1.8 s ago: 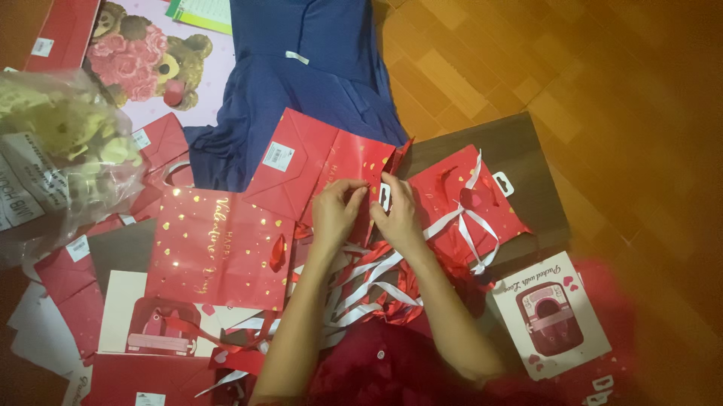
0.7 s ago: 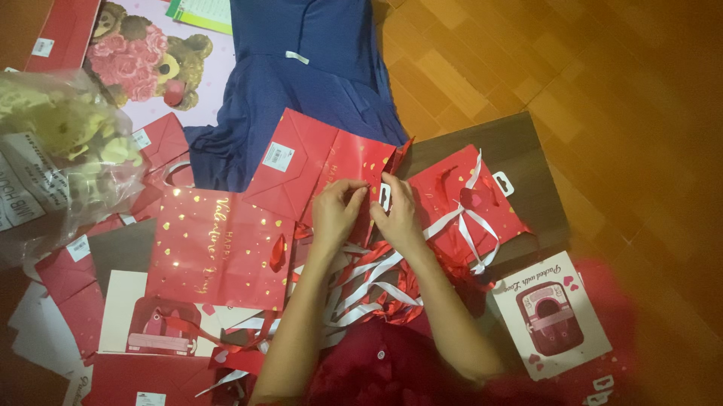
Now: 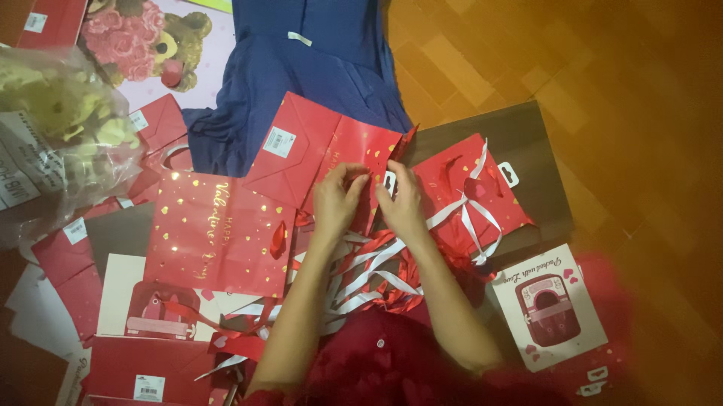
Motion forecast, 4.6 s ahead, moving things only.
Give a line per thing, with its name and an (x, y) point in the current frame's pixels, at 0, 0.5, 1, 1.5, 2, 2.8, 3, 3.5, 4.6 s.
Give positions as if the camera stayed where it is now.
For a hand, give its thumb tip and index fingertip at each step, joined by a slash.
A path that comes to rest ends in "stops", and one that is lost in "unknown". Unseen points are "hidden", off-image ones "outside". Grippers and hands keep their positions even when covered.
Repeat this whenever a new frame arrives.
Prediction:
red ribbon handle: hidden hidden (378, 171) (379, 172) (380, 172) (381, 166) (381, 167) (404, 164) (400, 152)
left hand: (365, 176)/(362, 169) (362, 174)/(364, 170) (368, 170)/(367, 165) (369, 167)/(365, 164) (372, 170)/(369, 166) (370, 166)/(372, 167) (366, 166)/(366, 162) (393, 208)/(381, 157) (375, 185)/(367, 184)
right hand: (379, 185)/(386, 162) (381, 181)/(387, 163) (380, 184)/(385, 164) (381, 184)/(384, 164) (381, 184)/(388, 164) (382, 171)/(386, 166) (387, 172)/(389, 168) (414, 164)/(413, 160) (398, 178)/(412, 153)

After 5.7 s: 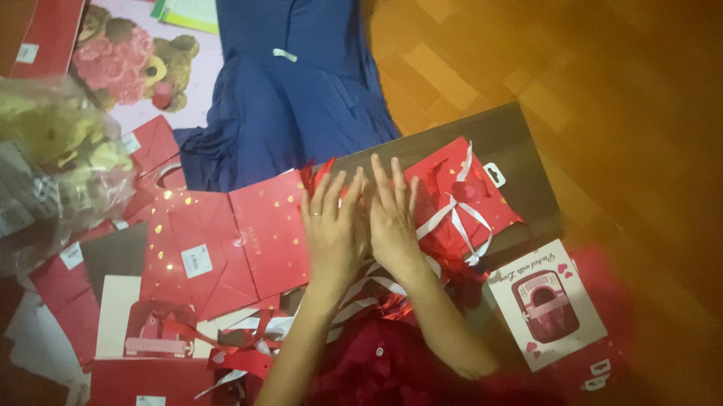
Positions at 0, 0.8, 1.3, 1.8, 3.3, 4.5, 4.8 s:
white Packed with Love gift bag: (547, 304) (547, 304) (547, 304) (547, 304) (550, 298) (640, 284) (626, 238)
left hand: (358, 208)/(356, 175) (453, 251)/(463, 204) (521, 270)/(554, 234) (586, 306)/(628, 278) (575, 333)/(625, 320) (662, 326)/(695, 317) (649, 294)/(702, 292)
right hand: (365, 209)/(366, 169) (468, 255)/(477, 210) (533, 277)/(573, 237) (587, 318)/(638, 291) (559, 324)/(591, 304) (680, 357)/outside (682, 339)/outside

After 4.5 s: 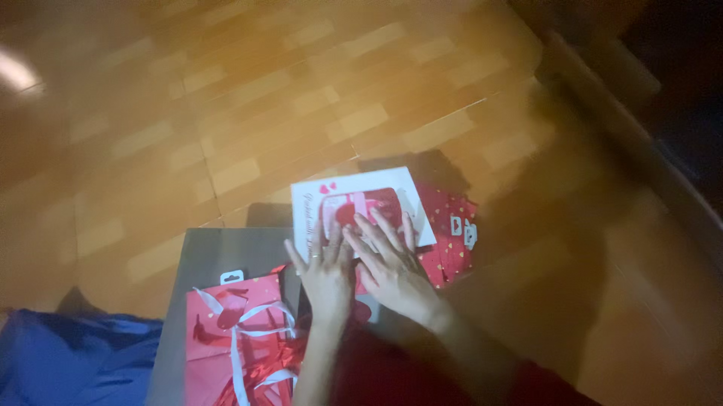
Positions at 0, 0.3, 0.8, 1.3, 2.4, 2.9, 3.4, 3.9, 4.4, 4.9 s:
white Packed with Love gift bag: (361, 213) (309, 221) (249, 268) (210, 311) outside outside outside outside stops
left hand: (349, 256)/(347, 232) (302, 273)/(307, 240) (240, 313)/(238, 286) (201, 362)/(192, 335) outside outside outside outside outside (163, 405)/(160, 396)
right hand: (361, 268)/(350, 230) (340, 267)/(320, 232) (273, 296)/(240, 275) (226, 337)/(190, 328) outside outside outside outside (194, 396)/(177, 362) (188, 395)/(171, 370)

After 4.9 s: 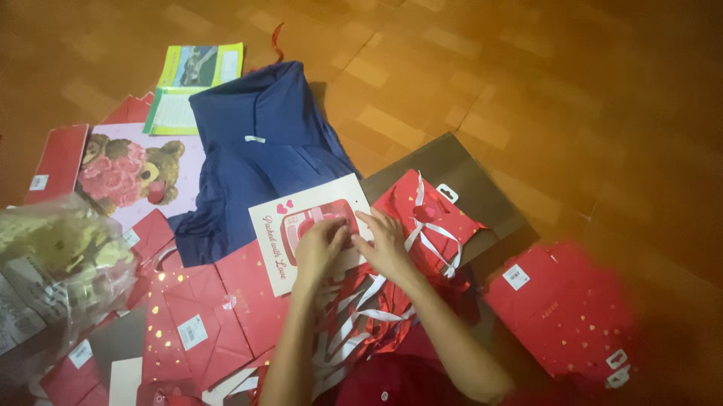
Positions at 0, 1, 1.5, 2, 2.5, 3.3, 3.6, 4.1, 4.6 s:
white Packed with Love gift bag: (315, 232) (304, 233) (307, 236) (306, 238) (291, 231) (294, 222) stops
red ribbon handle: hidden hidden hidden (384, 218) (345, 235) (343, 228) (353, 220) (335, 227) (317, 220)
left hand: (344, 228)/(342, 219) (340, 230)/(332, 218) (338, 233)/(334, 228) (334, 234)/(329, 227) (322, 226)/(318, 227) (324, 219)/(321, 225) (326, 219)/(325, 216) (329, 217)/(325, 216) (293, 220)/(298, 219)
right hand: (355, 239)/(360, 212) (364, 221)/(359, 208) (374, 208)/(379, 186) (379, 207)/(379, 198) (338, 222)/(339, 218) (341, 225)/(336, 222) (346, 220)/(346, 214) (340, 215)/(341, 214) (342, 217)/(339, 191)

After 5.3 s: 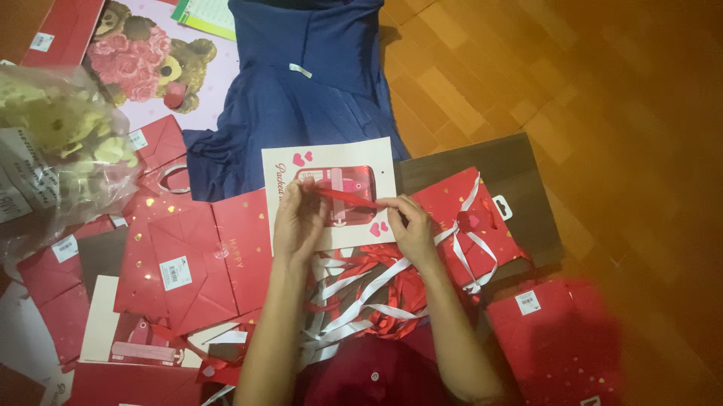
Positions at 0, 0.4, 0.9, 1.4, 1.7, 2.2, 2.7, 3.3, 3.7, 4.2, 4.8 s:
red ribbon handle: (345, 197) (361, 203) (367, 203) (372, 203) (370, 197) (366, 183) (367, 181) (368, 179) (371, 181) (382, 187) (380, 189)
left hand: (292, 188)/(300, 187) (333, 169)/(342, 165) (358, 173)/(359, 168) (369, 174)/(369, 169) (368, 175)/(368, 172) (371, 178)/(367, 173) (373, 181)/(370, 177) (371, 182)/(356, 157) (370, 184)/(361, 163) (370, 184)/(368, 171) (370, 187)/(370, 177)
right hand: (391, 209)/(381, 202) (393, 209)/(396, 182) (388, 178)/(394, 157) (381, 181)/(383, 164) (377, 186)/(380, 159) (388, 182)/(382, 172) (382, 174)/(378, 168) (389, 174)/(385, 169) (408, 164)/(404, 160) (422, 160)/(431, 147) (397, 172)/(408, 149)

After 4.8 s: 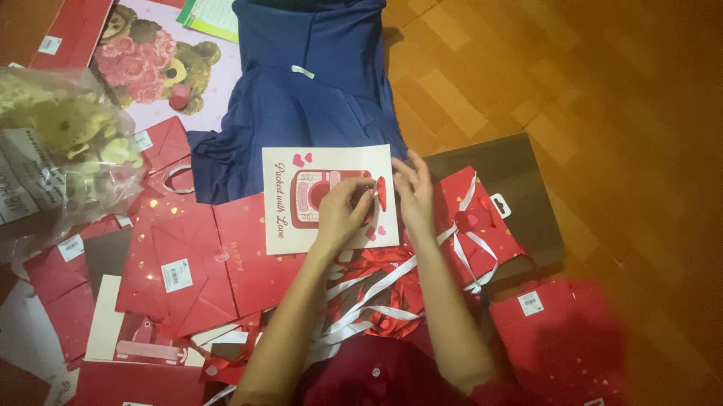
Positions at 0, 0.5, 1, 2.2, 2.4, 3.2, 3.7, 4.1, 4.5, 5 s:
white Packed with Love gift bag: (330, 198) (322, 205) (311, 153) (315, 170) (315, 170) (312, 175) (310, 175) (309, 178) (313, 176) (317, 180)
red ribbon handle: hidden hidden hidden (375, 207) (375, 207) (375, 207) (377, 206) (373, 208) (370, 211) (362, 218)
left hand: (371, 191)/(372, 181) (365, 188)/(366, 176) (383, 205)/(385, 193) (376, 205)/(357, 175) (368, 199)/(357, 181) (362, 193)/(355, 187) (363, 194)/(354, 189) (354, 190)/(350, 187) (349, 190)/(346, 193) (339, 195)/(346, 188)
right hand: (398, 176)/(409, 153) (378, 194)/(383, 172) (392, 182)/(390, 176) (391, 216)/(387, 204) (381, 242)/(381, 217) (382, 225)/(387, 215) (384, 226)/(389, 220) (390, 216)/(394, 214) (374, 202)/(376, 193) (360, 208)/(361, 204)

